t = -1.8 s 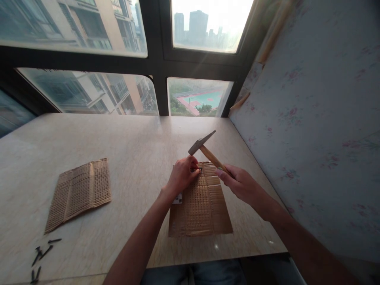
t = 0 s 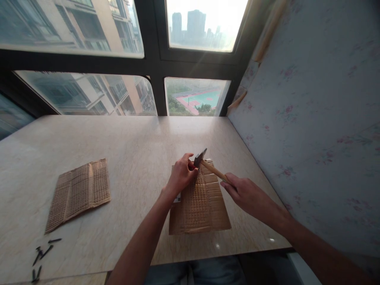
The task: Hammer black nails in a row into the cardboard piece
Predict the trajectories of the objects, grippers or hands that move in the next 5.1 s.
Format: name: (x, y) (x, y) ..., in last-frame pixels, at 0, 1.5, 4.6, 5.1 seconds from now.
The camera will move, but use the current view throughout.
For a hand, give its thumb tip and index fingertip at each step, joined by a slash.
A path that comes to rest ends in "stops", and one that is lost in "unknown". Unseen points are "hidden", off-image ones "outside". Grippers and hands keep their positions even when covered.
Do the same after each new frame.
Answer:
hammer with wooden handle: (213, 169) (221, 171) hidden (240, 193)
black nail: hidden hidden (149, 190) (188, 165)
left hand: (196, 169)/(195, 155) (196, 168)/(196, 155) (147, 191)/(145, 183) (190, 166)/(188, 158)
right hand: (224, 182)/(228, 189) (229, 186)/(237, 194) unknown

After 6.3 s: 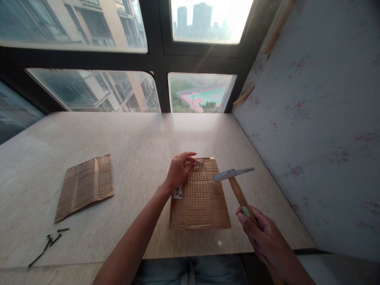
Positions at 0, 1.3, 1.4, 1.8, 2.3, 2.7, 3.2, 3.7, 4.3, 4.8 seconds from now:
hammer with wooden handle: (237, 191) (234, 191) (234, 191) (233, 191) (233, 191) (233, 190) (213, 167) (216, 164) (214, 167) (216, 165)
right hand: (238, 213)/(238, 218) (235, 212)/(236, 219) (235, 211)/(237, 219) (235, 211)/(236, 220) (234, 212)/(236, 220) (234, 211)/(235, 218) (223, 182)/(225, 191) (224, 180)/(226, 189) (222, 182)/(224, 190) (225, 181)/(228, 188)

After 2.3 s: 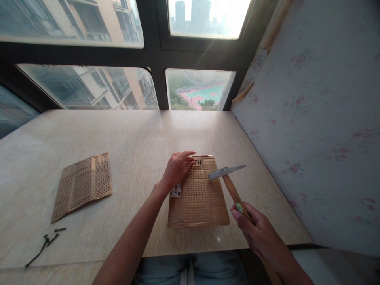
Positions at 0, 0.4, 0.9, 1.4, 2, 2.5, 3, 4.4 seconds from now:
hammer with wooden handle: (232, 188) (232, 187) (212, 165) (214, 162) (212, 165) (214, 162) (219, 164) hidden
black nail: hidden hidden hidden hidden hidden hidden (24, 265) (14, 278)
left hand: (194, 162)/(195, 155) (194, 162)/(195, 155) (193, 164)/(195, 157) (194, 164)/(195, 157) (193, 164)/(195, 154) (193, 164)/(195, 153) (193, 164)/(195, 151) (36, 268)/(35, 259)
right hand: (233, 209)/(235, 217) (233, 208)/(233, 215) (221, 180)/(224, 189) (222, 178)/(224, 186) (221, 180)/(223, 187) (224, 178)/(226, 186) (226, 180)/(231, 190) unknown

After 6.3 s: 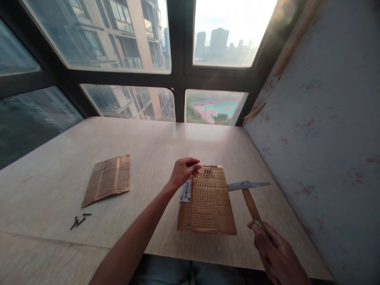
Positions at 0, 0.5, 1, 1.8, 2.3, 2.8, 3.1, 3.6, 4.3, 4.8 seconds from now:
hammer with wooden handle: (251, 204) (247, 200) (248, 201) (248, 201) (247, 202) (247, 202) (247, 200) (221, 171) stops
left hand: (203, 165)/(201, 164) (201, 169)/(204, 164) (201, 172)/(205, 169) (202, 170)/(202, 170) (202, 170)/(204, 171) (202, 170)/(205, 171) (202, 170)/(205, 172) (203, 170)/(206, 174) stops
right hand: (255, 224)/(248, 227) (248, 219)/(245, 227) (248, 220)/(244, 224) (247, 220)/(244, 225) (246, 219)/(245, 227) (246, 221)/(244, 227) (247, 218)/(245, 226) (230, 186)/(231, 196) (228, 184)/(231, 193) (228, 185)/(231, 193)

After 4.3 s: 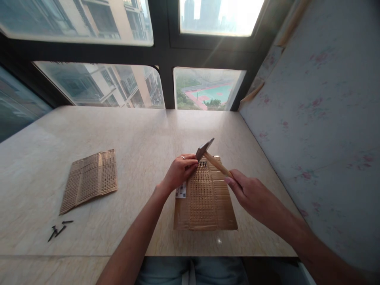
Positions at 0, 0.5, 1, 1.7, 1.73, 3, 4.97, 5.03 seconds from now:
hammer with wooden handle: (216, 162) (217, 162) (214, 167) (216, 165) (216, 163) (239, 179) hidden hidden
black nail: hidden hidden hidden hidden hidden (39, 247) (15, 264) (8, 265)
left hand: (198, 165)/(201, 169) (199, 165)/(201, 170) (198, 166)/(201, 169) (197, 166)/(200, 167) (197, 166)/(200, 166) (185, 180)/(178, 174) (42, 246)/(49, 244) (38, 246)/(44, 246)
right hand: (227, 178)/(230, 186) (227, 178)/(230, 186) (226, 181)/(229, 189) (227, 179)/(231, 188) (227, 178)/(231, 188) (229, 187)/(237, 196) unknown

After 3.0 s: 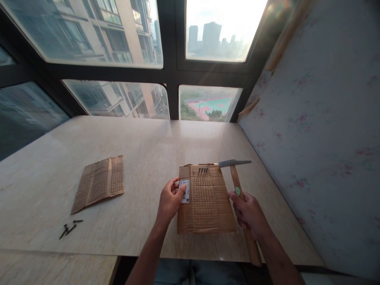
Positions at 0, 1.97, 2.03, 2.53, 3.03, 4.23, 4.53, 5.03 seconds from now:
hammer with wooden handle: (237, 184) hidden hidden hidden (260, 200) (250, 195) (249, 195) (248, 197)
black nail: (62, 235) (38, 252) (33, 252) (60, 233) (170, 169) (203, 165) stops
left hand: (187, 184)/(181, 179) (55, 241)/(61, 240) (53, 241)/(57, 241) (89, 221)/(91, 216) (176, 171)/(175, 170) (201, 169)/(201, 168) stops

